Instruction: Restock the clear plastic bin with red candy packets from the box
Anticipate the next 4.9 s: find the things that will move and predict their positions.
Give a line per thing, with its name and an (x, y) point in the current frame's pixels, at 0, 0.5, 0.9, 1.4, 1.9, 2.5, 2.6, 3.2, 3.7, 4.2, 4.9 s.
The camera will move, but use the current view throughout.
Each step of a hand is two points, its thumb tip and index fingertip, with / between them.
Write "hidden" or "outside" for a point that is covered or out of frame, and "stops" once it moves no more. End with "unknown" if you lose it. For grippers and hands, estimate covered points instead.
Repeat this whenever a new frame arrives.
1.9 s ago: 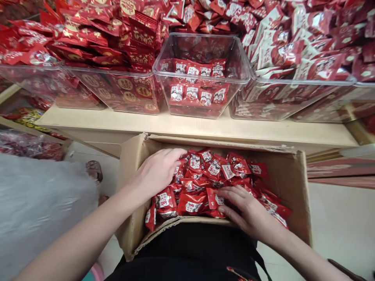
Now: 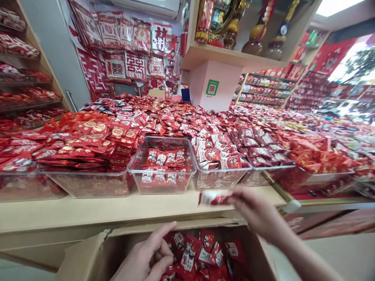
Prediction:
red and white candy packet: (216, 199) (223, 141) (222, 142) (226, 145) (226, 145) (226, 145) (226, 145) (226, 145) hidden hidden hidden
red and white candy packet: hidden hidden hidden hidden hidden outside (188, 277) (207, 228) (229, 145) (227, 146) (234, 146)
right hand: (229, 197)/(226, 200) (227, 144)/(229, 143) (229, 142)/(229, 140) (232, 256)/(224, 260) (212, 259)/(212, 264) outside outside (221, 226)/(219, 228) (233, 144)/(234, 143) (233, 146)/(232, 142) (237, 170)/(236, 165)

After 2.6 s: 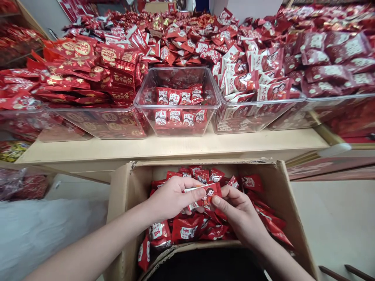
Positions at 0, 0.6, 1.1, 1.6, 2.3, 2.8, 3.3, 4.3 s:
red and white candy packet: (204, 194) (227, 160) (270, 59) (264, 65) (272, 67) stops
left hand: (209, 192)/(213, 194) (208, 159)/(214, 157) (187, 151)/(191, 146) (189, 155)/(195, 152) (190, 157)/(197, 154) (202, 202)/(210, 203) (190, 187)/(191, 194) (194, 181)/(195, 173)
right hand: (214, 199)/(215, 203) (245, 158)/(241, 160) (280, 55)/(282, 53) (276, 62)/(276, 57) (284, 89)/(284, 82) (238, 227)/(230, 219) (238, 185)/(235, 182) (247, 209)/(247, 209)

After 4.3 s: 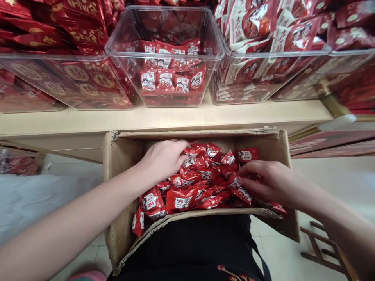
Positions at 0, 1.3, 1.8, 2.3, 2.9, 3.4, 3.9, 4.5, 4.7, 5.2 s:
red candy packet with white label: hidden hidden hidden (238, 176) (238, 173) (205, 156) (192, 127) (184, 98) (177, 98) (130, 49)
left hand: (187, 155)/(188, 147) (170, 169)/(179, 165) (205, 182)/(202, 173) (192, 181)/(193, 174) (211, 168)/(216, 146) (218, 162)/(215, 141) (198, 126)/(184, 99) (193, 88)/(181, 75) (182, 89)/(171, 73) (176, 146)/(189, 127)
right hand: (240, 180)/(239, 180) (210, 202)/(206, 205) (220, 171)/(216, 171) (264, 199)/(266, 194) (241, 163)/(236, 161) (220, 154)/(220, 157) (215, 128)/(216, 105) (192, 92)/(204, 97) (188, 97)/(202, 107) (135, 59)/(133, 41)

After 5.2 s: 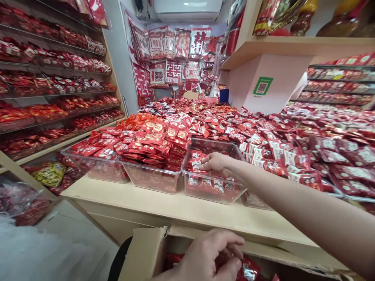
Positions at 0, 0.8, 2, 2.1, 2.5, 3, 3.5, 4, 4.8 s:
red candy packet with white label: (198, 163) (203, 160) stops
left hand: (236, 267)/(245, 244) (251, 279)/(251, 267) outside outside outside outside outside outside outside
right hand: (199, 168)/(202, 162) (207, 156)/(208, 158) (203, 168)/(203, 163) (203, 169)/(203, 163) (203, 158)/(194, 154) (205, 160)/(195, 155) (208, 160)/(199, 156) (220, 175)/(213, 162) (219, 159)/(215, 156)

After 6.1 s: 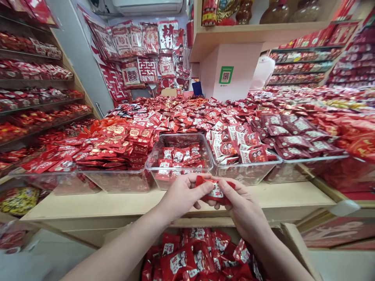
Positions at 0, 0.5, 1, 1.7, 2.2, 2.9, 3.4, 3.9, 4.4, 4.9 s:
red candy packet with white label: (215, 190) (212, 195) (213, 198) (191, 143) (176, 160) (179, 156) stops
left hand: (217, 185)/(218, 180) (205, 190)/(208, 187) (196, 183)/(214, 198) (210, 206)/(208, 188) (219, 235)/(228, 218) (228, 245)/(232, 237) unknown
right hand: (221, 183)/(211, 181) (219, 196)/(220, 194) (216, 193)/(221, 194) (192, 135)/(197, 141) (176, 162)/(178, 161) (181, 153)/(182, 152) (180, 145)/(180, 147) (188, 161)/(184, 154) (185, 160)/(182, 153) (184, 160)/(184, 154)

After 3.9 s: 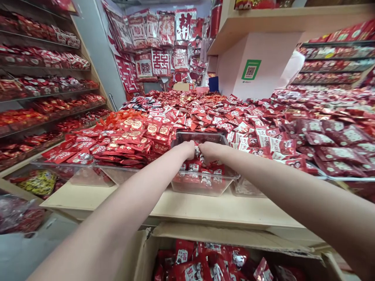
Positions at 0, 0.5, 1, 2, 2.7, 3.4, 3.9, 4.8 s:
red candy packet with white label: (197, 151) (195, 152) (196, 154) (192, 153) (193, 155) (197, 152) (199, 153) (194, 162)
right hand: (205, 161)/(200, 153) (202, 160)/(199, 151) (201, 160)/(200, 153) (193, 157)/(195, 155) (187, 167)/(196, 167) (205, 155)/(203, 150) (204, 158)/(208, 154) (200, 157)/(195, 154)

